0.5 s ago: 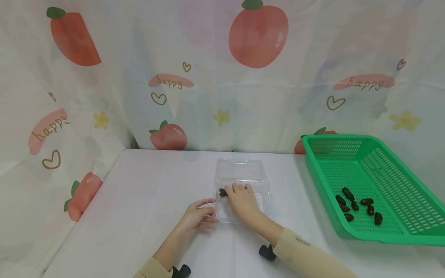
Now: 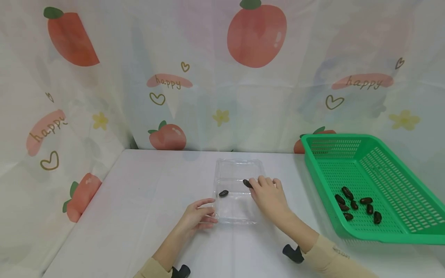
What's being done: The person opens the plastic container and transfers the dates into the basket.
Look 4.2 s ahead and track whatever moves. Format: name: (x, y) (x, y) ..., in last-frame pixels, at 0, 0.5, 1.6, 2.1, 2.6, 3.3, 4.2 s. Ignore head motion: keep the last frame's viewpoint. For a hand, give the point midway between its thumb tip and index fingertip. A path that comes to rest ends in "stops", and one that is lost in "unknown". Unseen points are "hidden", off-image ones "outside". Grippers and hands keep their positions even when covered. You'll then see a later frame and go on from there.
dark brown date: (248, 184) (286, 172) (331, 173) (330, 179) (330, 183) (330, 183) hidden
right hand: (259, 188) (296, 178) (340, 178) (339, 184) (337, 186) (337, 185) (329, 170)

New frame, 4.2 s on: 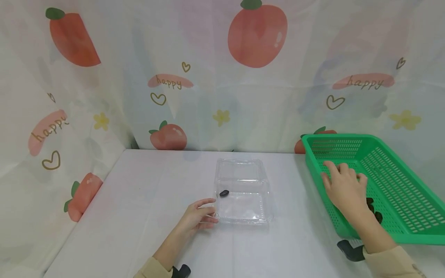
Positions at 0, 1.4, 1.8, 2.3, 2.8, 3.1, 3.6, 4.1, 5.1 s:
dark brown date: (224, 193) (224, 193) (224, 193) (223, 195) (223, 197) (223, 196) (226, 194) (237, 190) (297, 179)
right hand: (329, 170) (237, 193) (235, 196) (234, 195) (233, 198) (233, 197) (236, 195) (249, 194) (307, 183)

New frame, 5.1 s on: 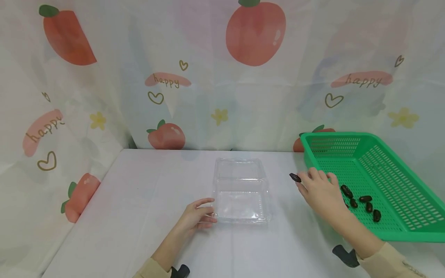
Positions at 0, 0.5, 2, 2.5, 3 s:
dark brown date: (296, 178) (328, 176) (361, 184) (359, 187) (356, 191)
right hand: (306, 182) (336, 180) (369, 184) unknown

